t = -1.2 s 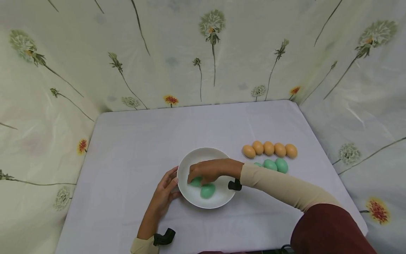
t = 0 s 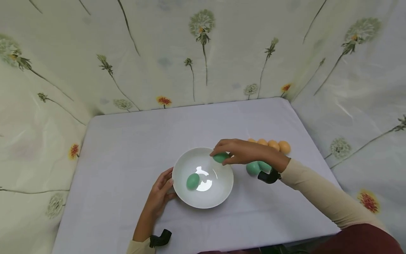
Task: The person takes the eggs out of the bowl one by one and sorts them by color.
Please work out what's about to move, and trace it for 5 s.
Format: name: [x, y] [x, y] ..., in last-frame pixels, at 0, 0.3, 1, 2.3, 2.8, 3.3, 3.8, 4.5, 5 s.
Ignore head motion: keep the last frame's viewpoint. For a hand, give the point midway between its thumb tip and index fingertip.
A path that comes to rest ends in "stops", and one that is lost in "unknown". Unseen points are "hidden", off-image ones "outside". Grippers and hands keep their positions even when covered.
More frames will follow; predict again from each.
green egg: [221, 157] [243, 152] [286, 152] [287, 162] stops
green egg: [193, 181] [193, 181] [193, 181] [193, 181] [193, 181] [193, 181] [193, 181] [193, 181] [200, 187]
right hand: [225, 160] [246, 155] [286, 152] [286, 159] [287, 158] [283, 151] [246, 146] [211, 172] [206, 187]

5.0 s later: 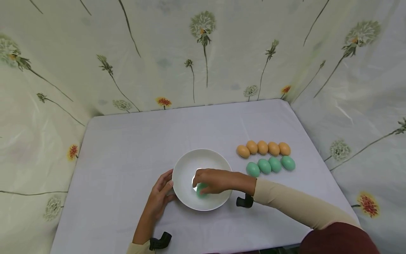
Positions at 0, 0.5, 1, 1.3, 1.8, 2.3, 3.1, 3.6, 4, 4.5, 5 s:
green egg: [202, 190] [198, 194] [201, 195] [204, 191] [227, 169] [279, 155] [307, 159] [305, 162] [302, 162] [300, 164] [300, 164]
right hand: [206, 189] [203, 195] [206, 197] [209, 192] [228, 171] [275, 156] [301, 158] [300, 161] [298, 161] stops

